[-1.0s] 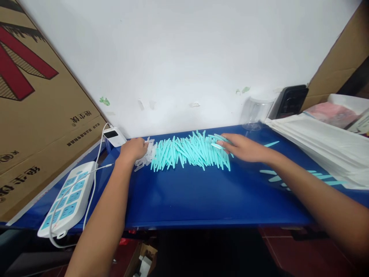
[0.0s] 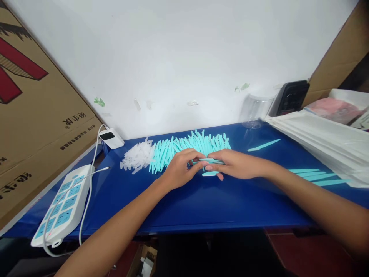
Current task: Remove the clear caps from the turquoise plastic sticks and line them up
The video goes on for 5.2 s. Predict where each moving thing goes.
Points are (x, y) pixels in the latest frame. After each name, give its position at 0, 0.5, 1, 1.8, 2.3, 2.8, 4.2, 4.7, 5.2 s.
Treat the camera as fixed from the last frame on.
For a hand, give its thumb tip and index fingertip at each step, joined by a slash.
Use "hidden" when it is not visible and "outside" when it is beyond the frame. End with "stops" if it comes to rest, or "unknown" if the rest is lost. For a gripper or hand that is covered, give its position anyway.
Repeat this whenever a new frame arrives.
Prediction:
bunch of turquoise plastic sticks: (212, 162) (211, 158) (209, 157) (217, 145) (209, 150) (207, 158) (211, 158) (212, 155) (204, 154)
left hand: (208, 163)/(207, 161) (198, 156)/(195, 159) (189, 149)/(184, 155) (144, 143)/(137, 145) (200, 155)/(195, 135) (201, 160)/(195, 161) (200, 159)/(191, 166) (199, 159)/(191, 166) (193, 155)/(187, 164)
right hand: (206, 170)/(209, 173) (209, 162)/(216, 170) (211, 157)/(224, 165) (216, 141)/(226, 151) (211, 149)/(223, 157) (205, 162)/(217, 165) (206, 162)/(214, 159) (210, 161)/(215, 154) (215, 151)/(214, 155)

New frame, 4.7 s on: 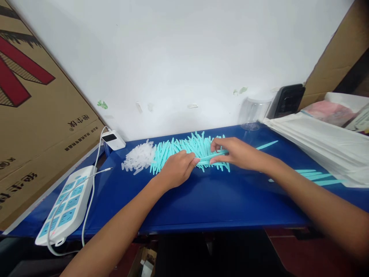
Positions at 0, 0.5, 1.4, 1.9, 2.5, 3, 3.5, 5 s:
bunch of turquoise plastic sticks: (211, 156) (203, 155) (208, 168) (230, 150) (227, 149) (225, 166) (208, 156) hidden
left hand: (198, 160)/(191, 167) (192, 156)/(187, 165) (204, 168)/(197, 173) (188, 151)/(188, 140) (193, 153)/(192, 152) (220, 174)/(218, 176) (215, 166)/(216, 178) (177, 140)/(170, 154)
right hand: (209, 162)/(214, 155) (213, 152)/(213, 156) (208, 177)/(212, 174) (218, 146)/(230, 153) (220, 140)/(226, 146) (226, 121)/(217, 137) (206, 144)/(200, 151) (228, 137)/(229, 144)

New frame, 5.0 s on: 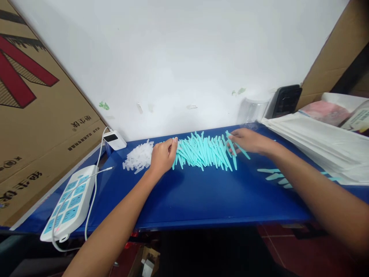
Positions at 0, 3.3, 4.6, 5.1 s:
handful of turquoise plastic sticks: (283, 178) (246, 148) (223, 151) (235, 139)
left hand: (177, 140)/(170, 153) (183, 147)/(181, 146) (185, 144)/(174, 157) (150, 139)/(146, 145)
right hand: (227, 137)/(228, 144) (231, 151)/(253, 158) (217, 162)/(230, 167) (220, 140)/(240, 149)

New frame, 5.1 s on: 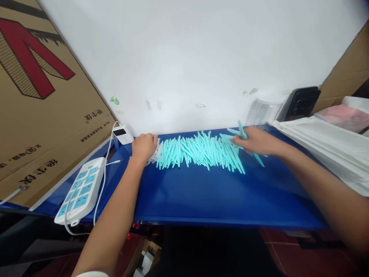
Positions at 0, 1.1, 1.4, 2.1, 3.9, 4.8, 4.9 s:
handful of turquoise plastic sticks: (244, 140) (237, 136) (234, 142) (226, 163) (238, 143) hidden hidden
left hand: (157, 135)/(152, 141) (151, 140)/(145, 145) (178, 137)/(174, 140) (209, 156)/(197, 167) (173, 136)/(169, 145) (150, 140)/(144, 145) (151, 140)/(145, 145)
right hand: (228, 140)/(248, 150) (228, 136)/(238, 148) (219, 146)/(229, 154) (212, 165)/(227, 169) (234, 137)/(240, 145) (225, 142)/(225, 147) (226, 142)/(228, 148)

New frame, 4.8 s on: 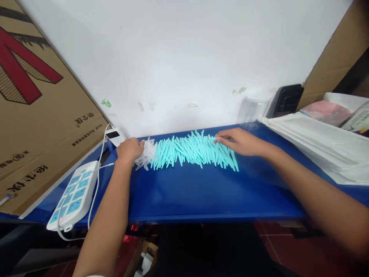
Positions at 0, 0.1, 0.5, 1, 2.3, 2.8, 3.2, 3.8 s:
turquoise plastic stick: hidden hidden (235, 150) (244, 152) (240, 153) (242, 154) (246, 144) (202, 152)
left hand: (144, 141)/(138, 147) (145, 141)/(139, 147) (150, 140)/(144, 145) (161, 142)/(156, 145) (164, 142)/(159, 146) (164, 143)/(159, 146) (164, 142)/(159, 146) (197, 156)/(194, 157)
right hand: (216, 140)/(217, 146) (217, 140)/(220, 146) (228, 137)/(234, 146) (236, 140)/(247, 145) (233, 144)/(238, 149) (234, 146)/(237, 147) (235, 143)/(235, 147) (204, 154)/(212, 161)

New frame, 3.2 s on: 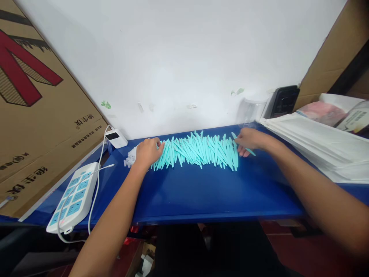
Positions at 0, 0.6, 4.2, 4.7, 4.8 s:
turquoise plastic stick: (244, 145) (201, 153) hidden hidden hidden
left hand: (164, 144)/(159, 147) (196, 156)/(194, 157) (206, 172)/(199, 176) stops
right hand: (234, 143)/(233, 147) (203, 154)/(211, 161) unknown

